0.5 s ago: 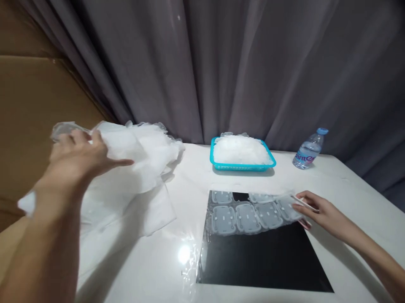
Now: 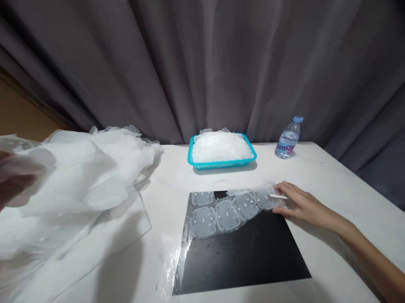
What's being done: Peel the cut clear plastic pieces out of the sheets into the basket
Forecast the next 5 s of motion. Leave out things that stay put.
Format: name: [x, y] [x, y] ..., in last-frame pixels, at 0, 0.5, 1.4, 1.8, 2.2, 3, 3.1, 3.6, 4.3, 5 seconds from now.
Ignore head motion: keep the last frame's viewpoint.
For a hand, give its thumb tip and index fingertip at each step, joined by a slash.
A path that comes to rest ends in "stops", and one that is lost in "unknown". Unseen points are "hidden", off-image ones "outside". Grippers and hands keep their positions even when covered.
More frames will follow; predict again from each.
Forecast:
white craft knife: [278, 197] [310, 196] [291, 253] [288, 249] [283, 253] [275, 248] [278, 249] [266, 239] [279, 255] [272, 252]
pink thread snips: [291, 213] [308, 208] [311, 205] stops
clear die-cut plastic sheet: [231, 210] [239, 200] stops
small clear plastic piece: hidden [237, 208] [259, 224] [261, 223] [249, 221] [247, 223] [247, 224] [248, 220] [254, 226] [248, 225]
right hand: [274, 207]/[274, 196] [302, 197]/[314, 199] [264, 227]/[258, 221] [261, 230]/[257, 221] [262, 230]/[257, 229] [258, 223]/[258, 225] [260, 224]/[258, 224] [256, 230]/[255, 227] [266, 229]/[259, 225] [261, 228]/[260, 229]

